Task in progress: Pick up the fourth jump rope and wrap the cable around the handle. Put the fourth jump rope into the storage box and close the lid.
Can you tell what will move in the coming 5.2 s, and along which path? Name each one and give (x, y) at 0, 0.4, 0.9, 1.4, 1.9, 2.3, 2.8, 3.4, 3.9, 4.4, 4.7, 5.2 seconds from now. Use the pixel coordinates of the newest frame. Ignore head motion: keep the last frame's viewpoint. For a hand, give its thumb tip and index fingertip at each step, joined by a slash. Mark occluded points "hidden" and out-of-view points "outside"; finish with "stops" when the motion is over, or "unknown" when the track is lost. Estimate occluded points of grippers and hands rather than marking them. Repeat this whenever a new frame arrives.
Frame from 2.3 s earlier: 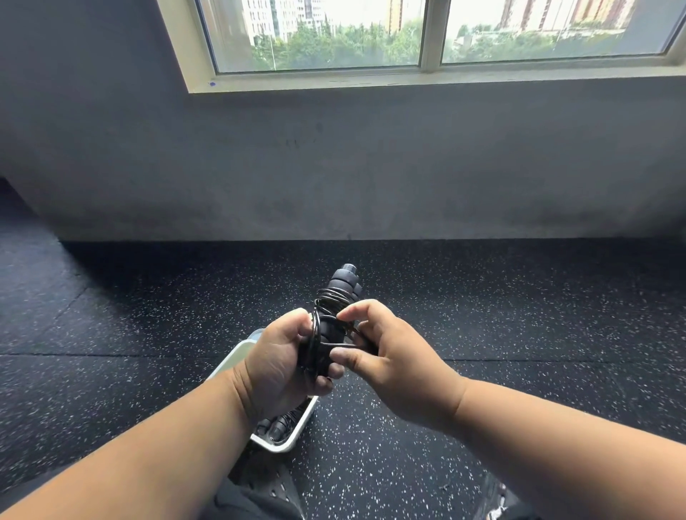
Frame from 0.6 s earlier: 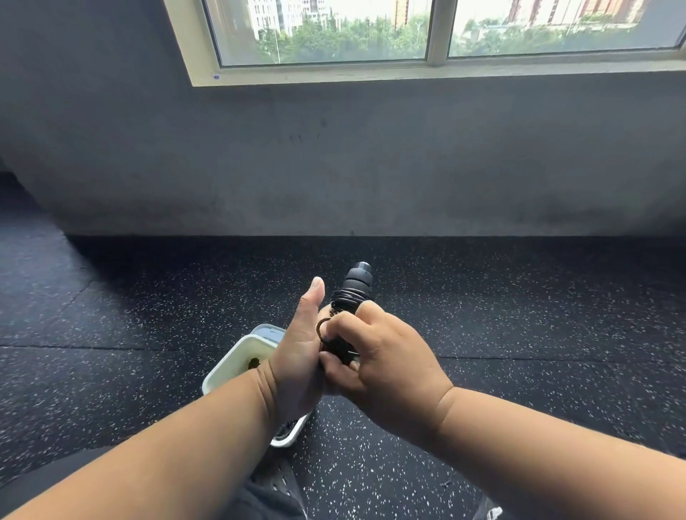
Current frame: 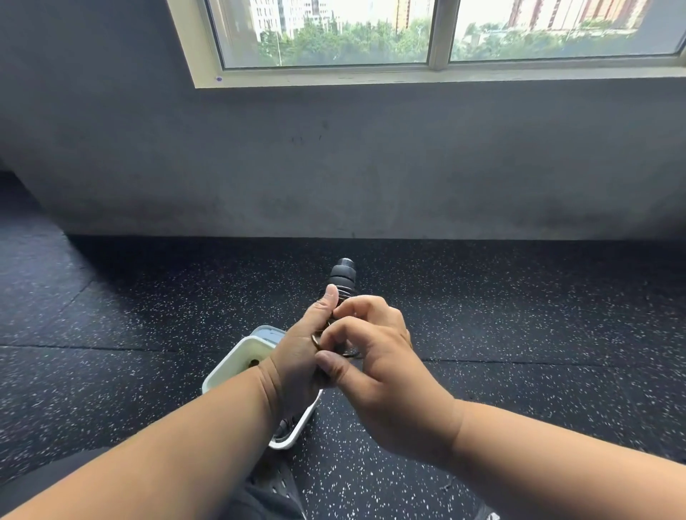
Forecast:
black jump rope: (339, 306) (324, 310) (314, 318) (317, 314) (355, 331) (359, 342) (379, 364) (370, 355) (349, 324) (327, 327) (291, 341) (247, 372)
left hand: (341, 295)/(373, 331) (337, 292)/(345, 325) (334, 318)/(333, 322) (342, 320)/(330, 310) (370, 363)/(369, 315) (363, 381)/(368, 328) (388, 414)/(382, 348) (394, 395)/(378, 329) (384, 348)/(342, 294) (355, 348)/(323, 315) (309, 365)/(281, 339) (261, 375)/(213, 368)
right hand: (314, 357)/(314, 353) (319, 350)/(307, 348) (370, 287)/(386, 303) (409, 271)/(399, 275) (380, 282)/(372, 275) (388, 307)/(378, 303) (398, 326)/(389, 317) (368, 317)/(365, 321) (370, 324)/(364, 315) (371, 316)/(376, 316) (368, 341)/(368, 340) (373, 377)/(371, 376)

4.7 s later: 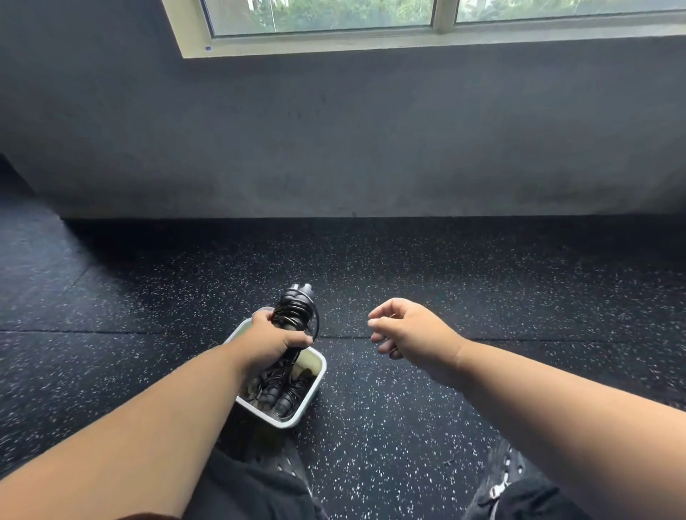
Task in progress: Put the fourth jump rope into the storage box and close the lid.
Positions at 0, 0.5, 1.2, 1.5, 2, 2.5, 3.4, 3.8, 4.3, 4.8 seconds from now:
black jump rope: (292, 324) (248, 356) (260, 363) (350, 361) stops
white plastic storage box: (277, 377) (277, 377) (277, 377) (267, 361) (276, 362) (347, 369) (341, 359) (343, 327) (349, 325) (351, 312)
gray plastic box lid: (277, 315) (277, 315) (277, 315) (277, 315) (277, 315) (277, 315) (277, 315) (277, 315) (276, 302) (314, 258)
left hand: (310, 347)/(281, 321) (262, 358)/(214, 352) (271, 383)/(259, 384) (309, 410)/(309, 392) (329, 399)/(325, 396) (336, 364)/(339, 352) (274, 407)/(269, 405) (273, 412)/(271, 402) (281, 343)/(286, 341) (285, 244)/(278, 232)
right hand: (371, 323)/(371, 322) (376, 358)/(373, 358) (380, 360)/(379, 362) (385, 367)/(384, 370) (393, 370)/(394, 374) (410, 385)/(416, 377) (399, 392)/(403, 395) (400, 375)/(401, 380) (406, 372)/(412, 376) (403, 332)/(408, 344)

